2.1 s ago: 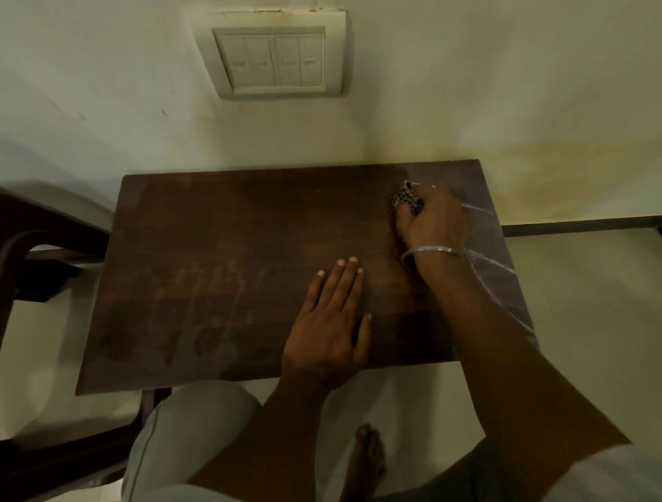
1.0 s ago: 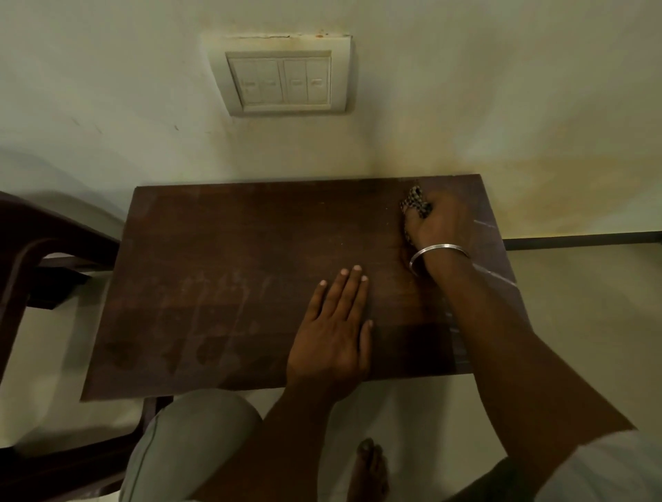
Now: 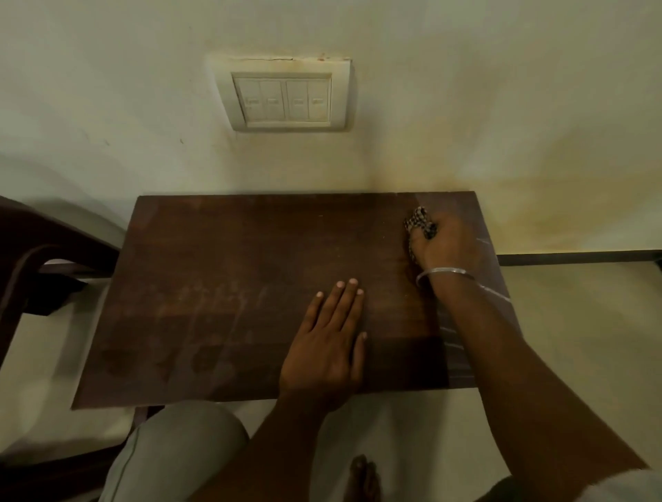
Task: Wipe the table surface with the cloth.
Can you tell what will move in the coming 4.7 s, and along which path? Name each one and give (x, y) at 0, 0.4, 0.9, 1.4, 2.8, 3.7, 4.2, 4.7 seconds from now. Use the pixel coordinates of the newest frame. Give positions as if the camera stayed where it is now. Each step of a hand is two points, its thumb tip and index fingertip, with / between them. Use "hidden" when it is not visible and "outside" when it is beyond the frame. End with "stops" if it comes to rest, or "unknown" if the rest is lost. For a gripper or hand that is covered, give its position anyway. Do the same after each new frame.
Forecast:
black and white checkered cloth: (420, 223) (422, 210) (424, 209) (423, 214) (433, 272) (447, 310) (456, 337) (460, 322)
left hand: (363, 330)/(358, 289) (365, 330)/(359, 290) (365, 331)/(359, 290) (364, 331)/(359, 290) (363, 332)/(358, 292) (424, 357)/(413, 308) (410, 332)/(402, 298) (409, 329)/(401, 293)
right hand: (414, 222)/(420, 229) (419, 213)/(423, 217) (419, 210)/(422, 215) (421, 215)/(425, 220) (428, 272)/(433, 270) (444, 311)/(449, 306) (451, 340)/(458, 336) (456, 327)/(463, 320)

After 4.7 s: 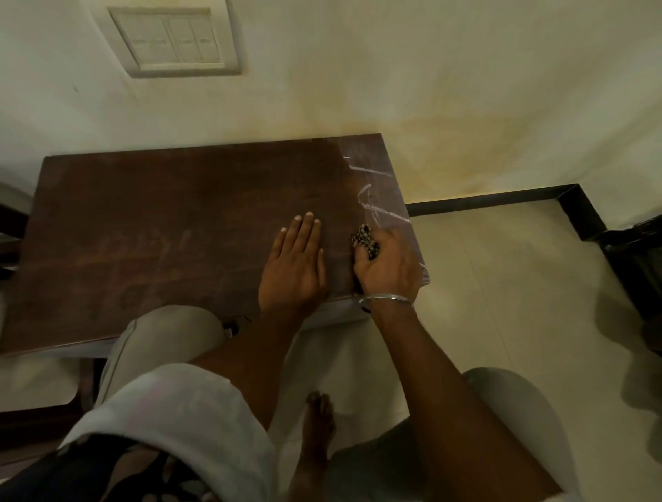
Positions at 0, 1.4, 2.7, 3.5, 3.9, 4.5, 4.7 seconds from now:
black and white checkered cloth: (364, 240) (374, 247) (372, 223) (359, 175) (361, 182) (352, 152) (347, 136)
right hand: (359, 243)/(368, 239) (368, 250)/(376, 251) (367, 224)/(375, 220) (352, 175)/(361, 176) (357, 180)/(363, 177) (351, 150)/(354, 156) (347, 137)/(351, 139)

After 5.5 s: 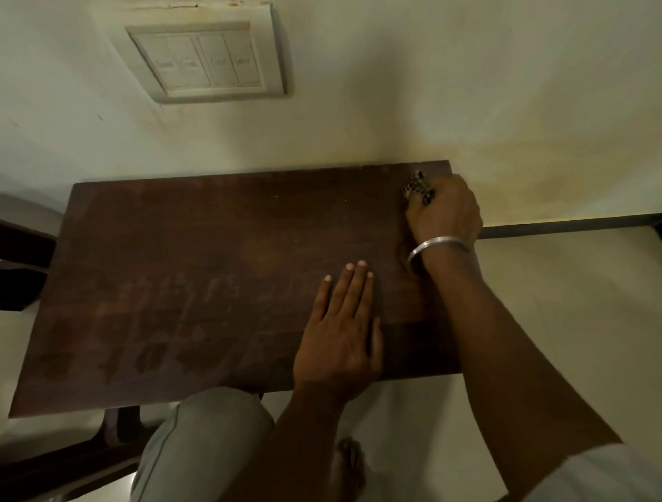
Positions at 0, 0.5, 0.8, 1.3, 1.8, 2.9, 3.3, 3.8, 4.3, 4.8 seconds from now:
black and white checkered cloth: (418, 188) (420, 182) (422, 165) (427, 166) (438, 205) (455, 281) (471, 300) (481, 310) (485, 322) (473, 293)
left hand: (377, 318)/(368, 274) (376, 317)/(365, 273) (377, 315)/(365, 273) (378, 316)/(366, 272) (378, 317)/(366, 273) (376, 320)/(366, 275) (378, 321)/(365, 278) (443, 366)/(409, 291) (433, 345)/(411, 281) (431, 340)/(407, 275)
right hand: (420, 188)/(427, 183) (422, 187)/(432, 180) (426, 171)/(431, 163) (430, 171)/(433, 167) (437, 210)/(448, 201) (451, 288)/(462, 278) (469, 307)/(478, 295) (493, 319)/(490, 301) (500, 334)/(490, 315) (486, 302)/(475, 283)

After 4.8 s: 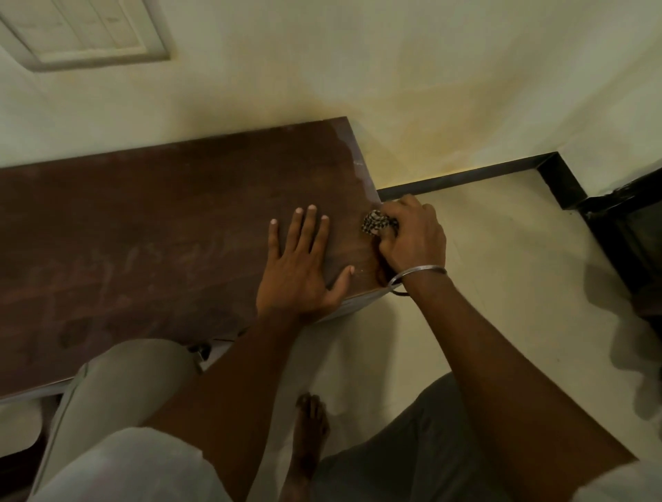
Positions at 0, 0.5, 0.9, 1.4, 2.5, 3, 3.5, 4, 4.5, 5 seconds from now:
black and white checkered cloth: (378, 223) (367, 194) (354, 151) (340, 115) (194, 131) (47, 145) outside (28, 314) (177, 346) (245, 348)
left hand: (347, 265)/(321, 216) (337, 251)/(310, 213) (338, 250)/(313, 213) (340, 250)/(314, 212) (107, 225)/(92, 196) outside outside (14, 331)/(14, 292) (141, 351)/(142, 298) (188, 312)/(177, 265)
right hand: (388, 228)/(379, 214) (377, 200)/(368, 187) (366, 155)/(359, 143) (351, 120)/(346, 105) (203, 140)/(206, 124) (59, 151)/(63, 143) outside (42, 316)/(47, 318) (186, 358)/(193, 340) (241, 357)/(257, 348)

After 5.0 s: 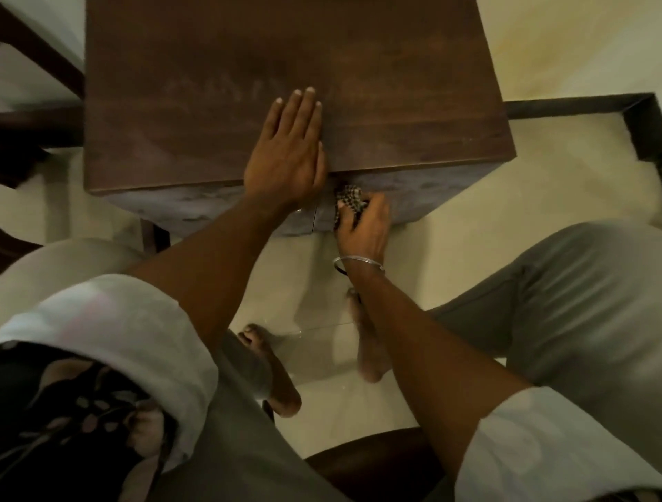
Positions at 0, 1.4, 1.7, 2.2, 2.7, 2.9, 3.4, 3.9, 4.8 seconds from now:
black and white checkered cloth: (350, 201) (341, 200) (339, 209) (338, 210) (305, 223) (301, 208) (301, 204) (302, 215) (300, 208)
left hand: (322, 143)/(312, 101) (321, 143)/(309, 107) (319, 142)/(308, 107) (317, 135)/(308, 105) (260, 144)/(250, 106) stops
right hand: (346, 207)/(360, 203) (345, 202)/(350, 196) (343, 214)/(347, 211) (341, 210)/(349, 205) (298, 222)/(311, 218) (296, 220)/(313, 204) (295, 213)/(315, 202) (297, 227)/(315, 216) (294, 215)/(312, 211)

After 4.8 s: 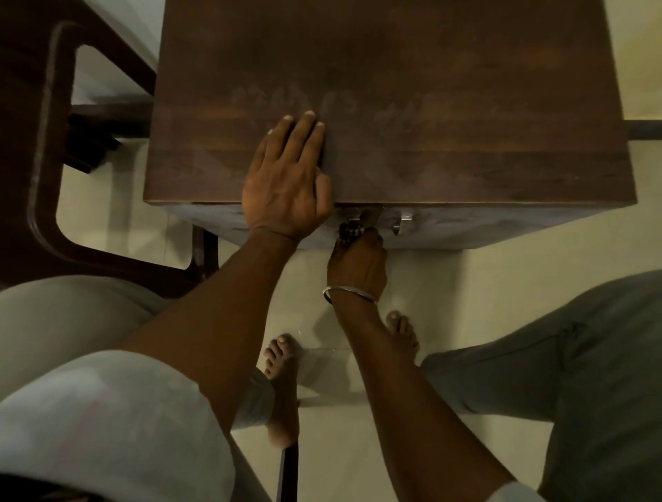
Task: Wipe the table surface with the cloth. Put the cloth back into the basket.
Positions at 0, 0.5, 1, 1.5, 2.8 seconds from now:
black and white checkered cloth: (351, 231) (355, 241) (373, 236) (435, 186) hidden
left hand: (322, 165)/(311, 122) (322, 166)/(312, 124) (320, 167)/(311, 130) (294, 140)/(295, 114) unknown
right hand: (344, 238)/(364, 235) (347, 241)/(363, 240) (370, 238)/(373, 242) (428, 189)/(446, 179) unknown

